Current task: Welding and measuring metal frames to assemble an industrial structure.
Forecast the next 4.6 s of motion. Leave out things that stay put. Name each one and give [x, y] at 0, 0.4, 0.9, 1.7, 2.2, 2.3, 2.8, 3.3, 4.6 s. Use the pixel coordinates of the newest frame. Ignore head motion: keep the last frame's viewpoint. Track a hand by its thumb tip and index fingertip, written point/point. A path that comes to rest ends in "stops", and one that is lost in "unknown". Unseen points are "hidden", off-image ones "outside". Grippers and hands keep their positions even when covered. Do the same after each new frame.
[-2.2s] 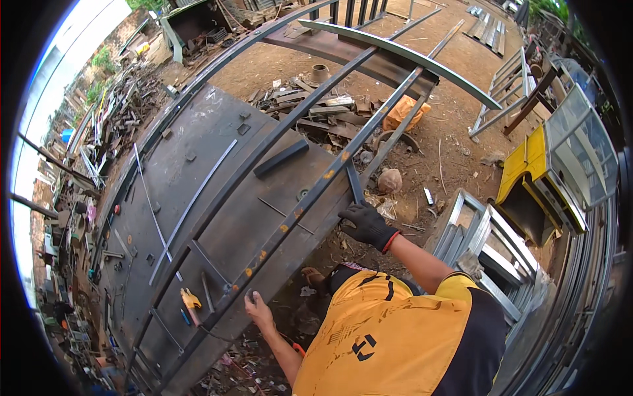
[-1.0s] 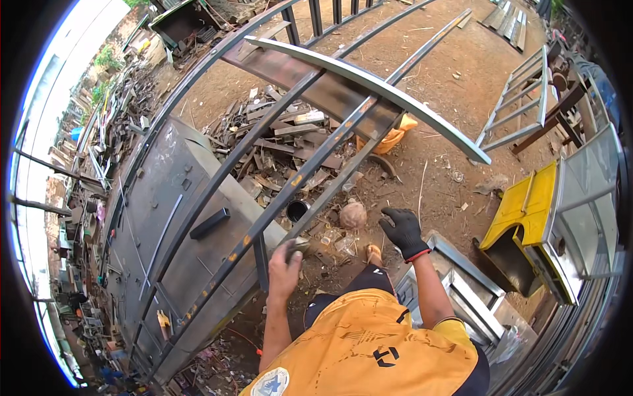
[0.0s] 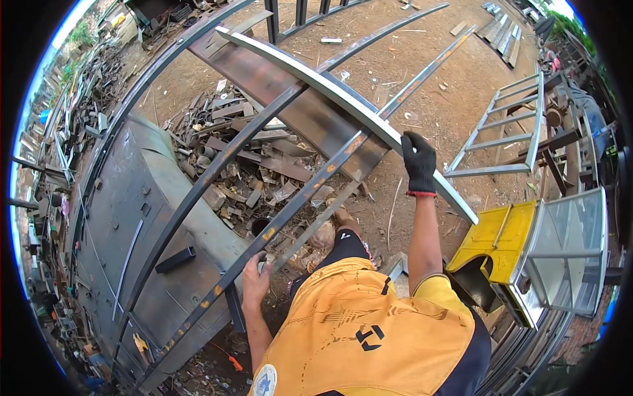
short dark square steel tube: hidden [341, 94] [349, 79] [348, 188] [377, 184] [383, 183] [382, 174] [348, 179] [167, 308]
left hand: [267, 262]/[263, 252] [279, 212]/[273, 206] [281, 207]/[274, 203] [249, 115]/[245, 120] [258, 116]/[254, 126] [259, 116]/[257, 125] [279, 115]/[276, 121] [286, 255]/[286, 250] [219, 392]/[219, 390]
right hand: [403, 139]/[405, 134] [348, 103]/[357, 100] [353, 95]/[359, 93] [359, 198]/[359, 191] [386, 200]/[391, 193] [390, 200]/[394, 194] [396, 197]/[400, 188] [366, 194]/[364, 179] [175, 313]/[173, 301]

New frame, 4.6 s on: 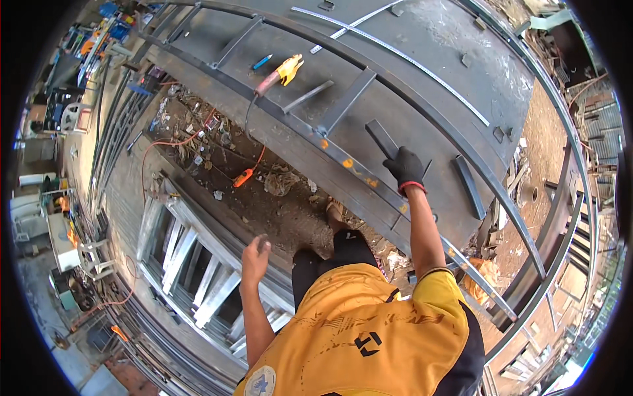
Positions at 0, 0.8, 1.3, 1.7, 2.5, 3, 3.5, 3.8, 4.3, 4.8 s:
short dark square steel tube: [386, 143] [351, 119] [349, 115] stops
left hand: [271, 245]/[268, 237] [286, 114]/[292, 113] [296, 97]/[300, 100] [353, 95]/[348, 96] [361, 94]/[353, 98] stops
right hand: [386, 162]/[399, 157] [374, 86]/[372, 89] [371, 85]/[368, 85] [368, 90]/[367, 95] [373, 90]/[390, 95] [363, 82]/[377, 86] [364, 82]/[377, 84] [374, 82]/[375, 83] [373, 87]/[373, 79] [364, 95]/[371, 96]

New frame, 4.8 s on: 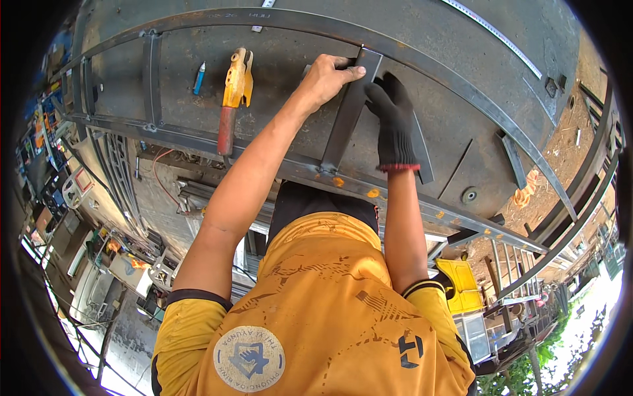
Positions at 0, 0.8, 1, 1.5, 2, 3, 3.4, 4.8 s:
yellow electrode holder with red handle: [233, 97] [233, 97] [233, 97] [237, 103] [317, 114] [331, 110] [333, 111] [309, 115]
left hand: [364, 72]/[356, 71] [314, 81]/[302, 76] [233, 97]/[215, 85] [245, 129]/[231, 125] [312, 136]/[322, 127] [330, 127]/[332, 129] [332, 127]/[333, 128] [308, 140]/[313, 129]
right hand: [370, 89]/[379, 73] [362, 86]/[361, 57] [361, 87]/[357, 58] [362, 87]/[358, 58] [358, 86]/[355, 60] [357, 85]/[358, 54] [353, 87]/[356, 56] [358, 87]/[354, 58]

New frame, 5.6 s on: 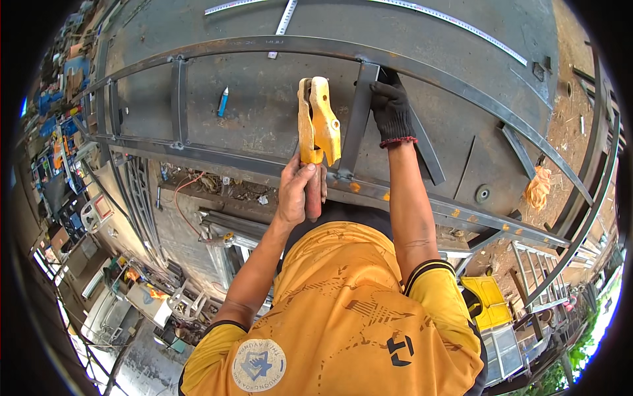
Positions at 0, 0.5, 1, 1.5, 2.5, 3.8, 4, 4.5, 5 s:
yellow electrode holder with red handle: [316, 144] [340, 130] [408, 125] [404, 124] [398, 123] [460, 273] [454, 313] [428, 311] [420, 319]
thin welding rod: [465, 167] [465, 167] [465, 167] [465, 167] [465, 167] [465, 167] [465, 167] [465, 167] [486, 165]
left hand: [312, 165]/[320, 154] [334, 150]/[341, 142] [400, 169]/[389, 135] [361, 193]/[364, 181] [338, 186]/[343, 181] [368, 241]/[370, 236] [405, 223]/[404, 218] [454, 153]/[451, 147] [485, 161]/[481, 154]
right hand: [377, 86]/[378, 63] [376, 124]/[392, 110] [401, 145]/[389, 138] [399, 133]/[391, 136] [391, 126]/[387, 128] [435, 278]/[448, 279] [439, 302]/[448, 304] [435, 307]/[435, 303] [430, 321]/[426, 316]

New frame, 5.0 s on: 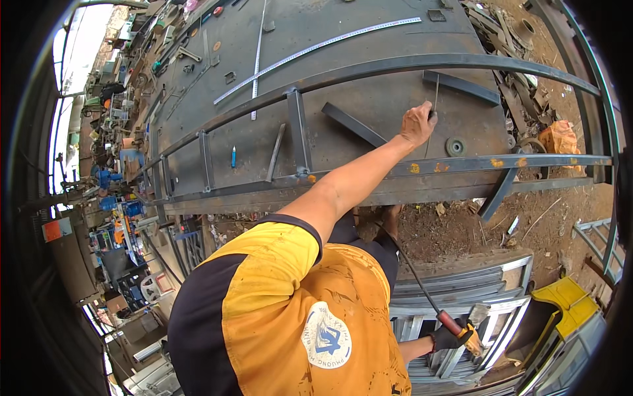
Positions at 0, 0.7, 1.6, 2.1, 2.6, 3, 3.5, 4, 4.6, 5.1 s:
yellow electrode holder with red handle: [461, 332] [462, 322] [376, 311] [348, 301] [343, 271] [360, 250] [376, 218] [335, 185] stops
thin welding rod: [432, 116] hidden [323, 261] [282, 244] [296, 206] [319, 183] [368, 147] [337, 129] stops
left hand: [432, 115]/[426, 112] [373, 191]/[377, 190] [324, 281]/[322, 270] [287, 263]/[282, 257] [297, 230]/[293, 224] [319, 188]/[319, 183] [292, 165]/[293, 162] [316, 169]/[314, 164] [315, 166]/[310, 159] [313, 165]/[309, 159]
right hand: [475, 331]/[468, 326] [465, 312]/[464, 311] [348, 299]/[375, 294] [329, 287]/[351, 281] [325, 274]/[347, 259] [341, 263]/[341, 254] [353, 224]/[351, 222] [323, 192]/[313, 192] stops

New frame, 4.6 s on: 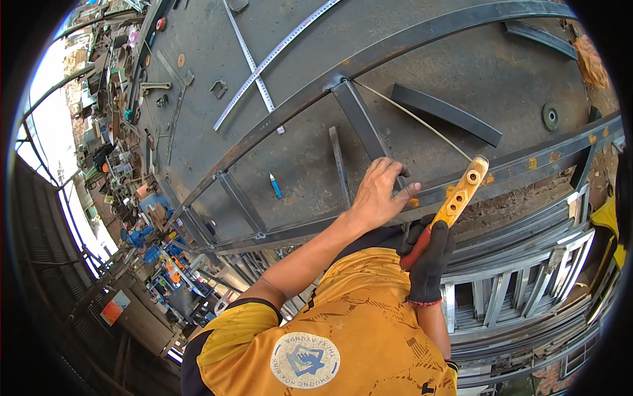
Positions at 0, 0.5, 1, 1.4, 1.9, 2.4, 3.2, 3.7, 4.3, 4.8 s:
left hand: [417, 188]/[403, 175] [413, 185]/[400, 174] [406, 182]/[397, 176] [389, 178]/[382, 177] stops

